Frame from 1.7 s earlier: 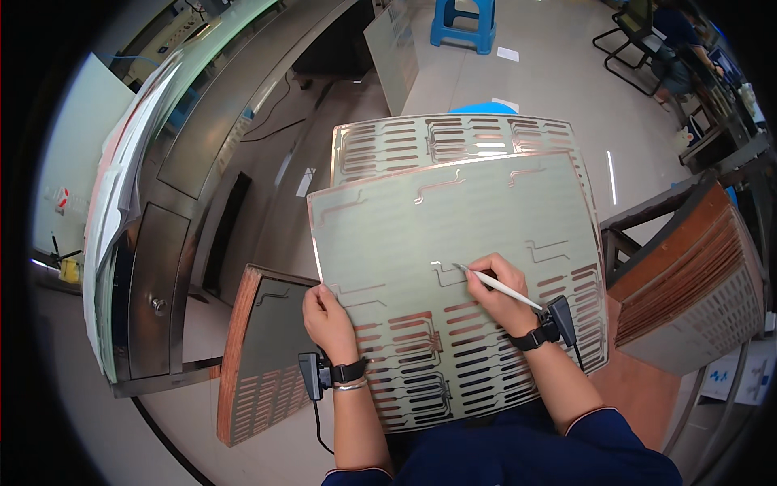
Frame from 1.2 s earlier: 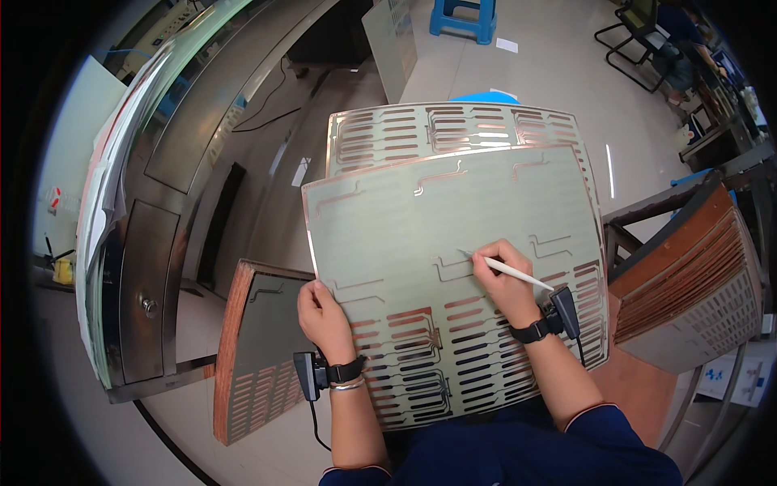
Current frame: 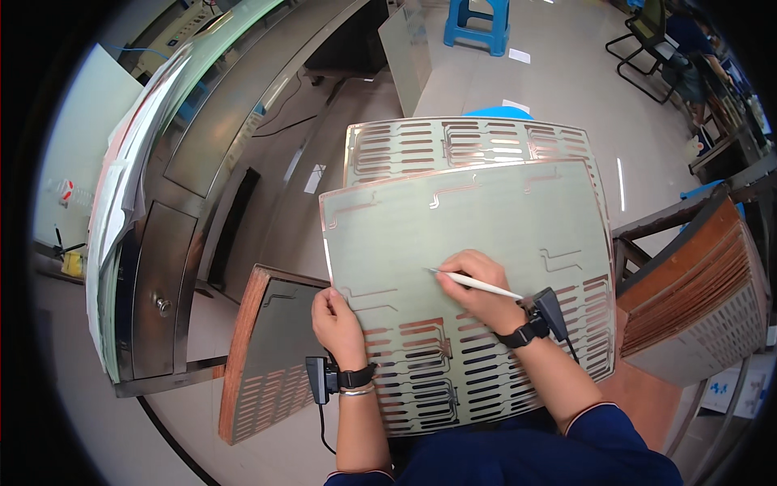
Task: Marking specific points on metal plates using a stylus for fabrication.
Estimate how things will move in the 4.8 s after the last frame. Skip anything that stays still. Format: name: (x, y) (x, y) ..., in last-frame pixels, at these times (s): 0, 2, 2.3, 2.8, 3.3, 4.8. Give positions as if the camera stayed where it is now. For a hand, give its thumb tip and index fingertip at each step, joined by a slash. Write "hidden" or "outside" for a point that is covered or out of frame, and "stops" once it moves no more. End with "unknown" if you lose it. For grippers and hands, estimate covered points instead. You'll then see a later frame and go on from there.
white stylus knife: (476, 283) hidden hidden (688, 292) (684, 291) (537, 283)
pale green plate with copper traces: (471, 289) (559, 277) (554, 272) (541, 269) (511, 292) (486, 289)
left hand: (332, 292)/(337, 296) (347, 323)/(363, 281) (368, 335)/(368, 294) (352, 350)/(351, 317) (371, 374)/(363, 351) (372, 379)/(349, 364)
right hand: (443, 273)/(450, 273) (696, 238)/(693, 220) (688, 255)/(684, 236) (682, 252)/(674, 232) (672, 271)/(658, 258) (489, 291)/(499, 288)

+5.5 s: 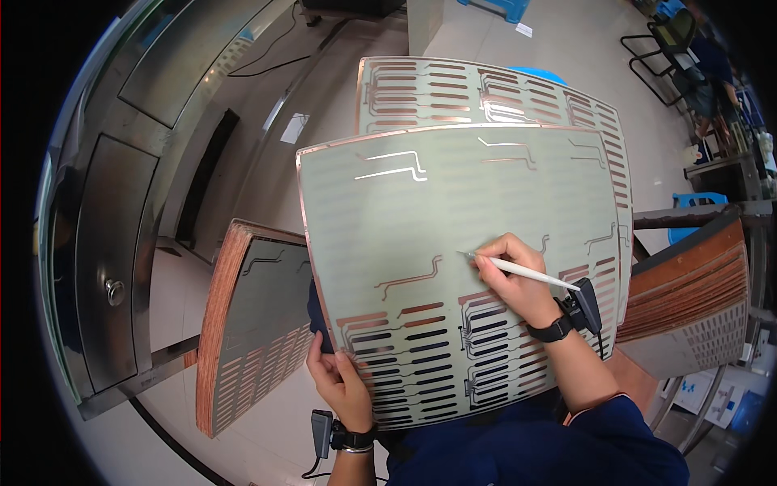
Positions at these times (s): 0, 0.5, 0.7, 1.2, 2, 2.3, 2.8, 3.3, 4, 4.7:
white stylus knife: (522, 271) (497, 294) (495, 294) (495, 284) (495, 276) (511, 276) (510, 269) (443, 271) (418, 264) (500, 207)
pale green plate with copper traces: (466, 271) (465, 270) (463, 270) (464, 266) (464, 260) (465, 258) (467, 257) (471, 263) (467, 252) (468, 262)
left hand: (340, 353)/(317, 334) (341, 352)/(319, 333) (339, 352)/(318, 332) (338, 352)/(317, 332) (334, 350)/(312, 329) (333, 348)/(314, 328) (333, 346)/(312, 328) (345, 345)/(328, 325) (349, 347)/(340, 328) (345, 348)/(336, 329)
right hand: (477, 260)/(483, 261) (472, 273)/(479, 264) (470, 269)/(478, 263) (471, 260)/(482, 252) (477, 245)/(488, 240) (491, 249)/(501, 244) (491, 242)/(501, 237) (421, 262)/(415, 245) (398, 252)/(387, 240) (480, 192)/(480, 175)

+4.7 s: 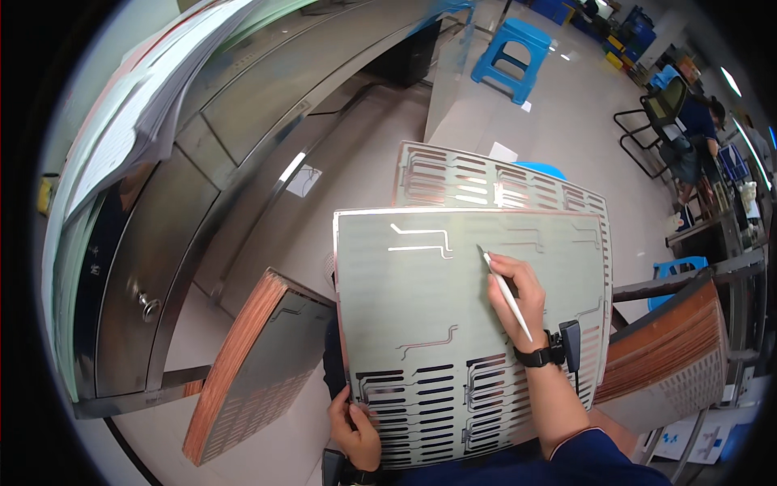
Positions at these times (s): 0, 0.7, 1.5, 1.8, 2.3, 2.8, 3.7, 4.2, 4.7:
white stylus knife: (507, 293) (494, 298) (547, 284) (539, 273) (533, 282) (555, 284) (594, 369) (627, 366) hidden
pale green plate with copper traces: (474, 338) (473, 335) (480, 322) (474, 324) (474, 324) (475, 320) (498, 320) (529, 334) (653, 325)
left hand: (354, 406)/(346, 388) (349, 406)/(340, 389) (347, 404)/(337, 386) (344, 405)/(334, 387) (347, 404)/(337, 386) (345, 403)/(337, 386) (327, 394)/(323, 377) (321, 369)/(316, 351) (460, 375)/(456, 334)
right hand: (491, 279)/(494, 266) (476, 286)/(477, 276) (536, 268)/(541, 257) (528, 259)/(532, 247) (522, 268)/(526, 256) (548, 269)/(554, 259) (592, 353)/(599, 341) (626, 349)/(617, 335) (647, 400)/(653, 376)

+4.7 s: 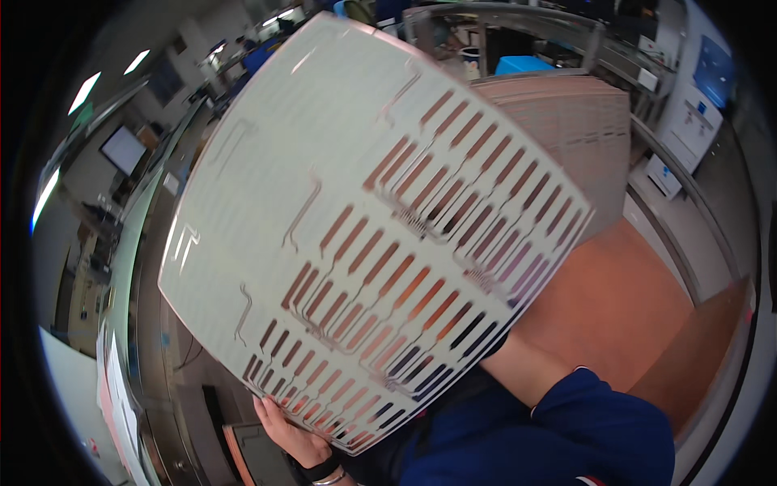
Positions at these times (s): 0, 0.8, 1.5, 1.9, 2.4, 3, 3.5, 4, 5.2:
white stylus knife: hidden hidden (565, 232) (459, 296) (454, 303) (449, 309) (420, 359) (421, 344) (353, 371)
pale green plate with copper traces: (358, 231) (643, 292) (541, 172) (531, 188) stops
left hand: (265, 401)/(255, 385) (602, 309)/(605, 299) (486, 349)/(497, 340) (434, 330)/(443, 316) (422, 320)/(438, 308) (426, 329)/(441, 318) (378, 383)/(388, 372) (390, 383)/(402, 370) (282, 406)/(273, 399)
right hand: (452, 257)/(433, 237) (642, 259)/(638, 250) (556, 206)/(556, 188) (443, 301)/(435, 293) (445, 309)/(432, 303) (434, 320)/(422, 315) (412, 367)/(396, 365) (411, 346)/(397, 343) (348, 374)/(328, 372)

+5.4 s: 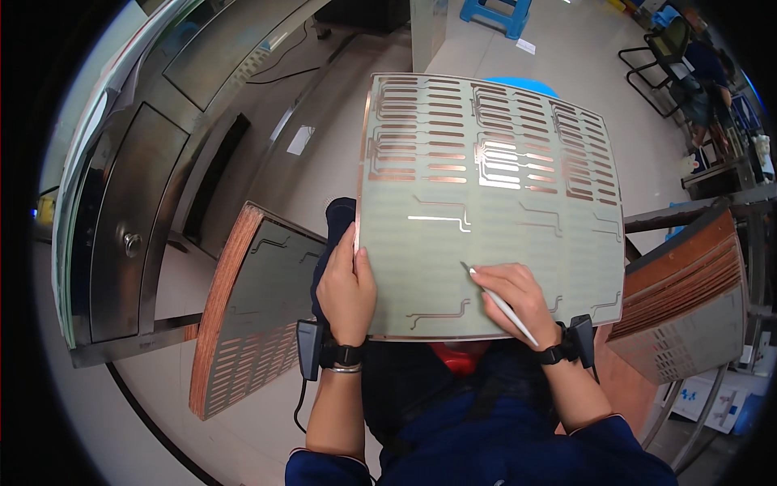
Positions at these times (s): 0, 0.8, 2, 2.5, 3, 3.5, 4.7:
white stylus knife: (501, 305) (508, 332) (606, 282) (639, 248) (657, 278) (656, 282) (384, 228)
pale green plate with copper traces: (493, 204) (493, 204) (481, 210) (488, 194) (512, 217) (518, 222) (492, 255)
left hand: (360, 251)/(353, 225) (348, 242)/(352, 227) (337, 221)/(330, 235) (331, 275)/(344, 287) (344, 303)/(356, 317) (359, 309)/(369, 323) (376, 343)/(377, 344)
right hand: (488, 295)/(477, 278) (490, 316)/(477, 304) (607, 267)/(617, 250) (639, 231)/(634, 218) (654, 248)/(641, 246) (654, 255)/(644, 251) (369, 221)/(358, 199)

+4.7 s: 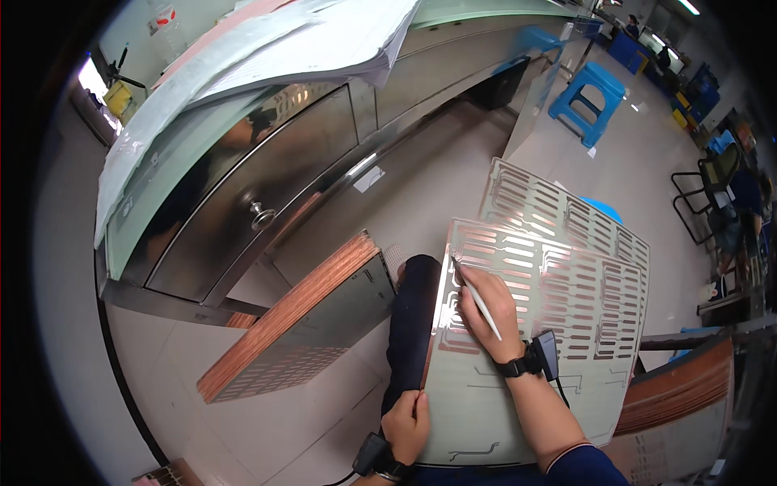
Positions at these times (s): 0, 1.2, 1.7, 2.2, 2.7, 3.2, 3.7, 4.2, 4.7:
white stylus knife: (480, 303) (648, 365) (666, 388) (669, 393) (716, 380) (680, 392) (645, 400) (647, 395) (554, 403)
pale green plate with copper traces: (538, 346) (543, 344) (577, 347) (588, 343) (689, 245) (577, 354) (543, 335) (554, 346) (550, 343)
left hand: (423, 395)/(422, 396) (404, 392)/(408, 394) (377, 357)/(375, 369) (425, 331)/(422, 312) (481, 303)/(479, 283) (447, 326)/(448, 304) (406, 318)/(411, 302) (418, 391)/(420, 406) (425, 391)/(427, 410)
right hand: (467, 292)/(466, 271) (651, 348)/(653, 341) (671, 362)/(666, 356) (674, 367)/(669, 360) (727, 355)/(729, 339) (649, 365)/(655, 341) (647, 376)/(647, 365) (651, 390)/(646, 372) (542, 402)/(540, 387)

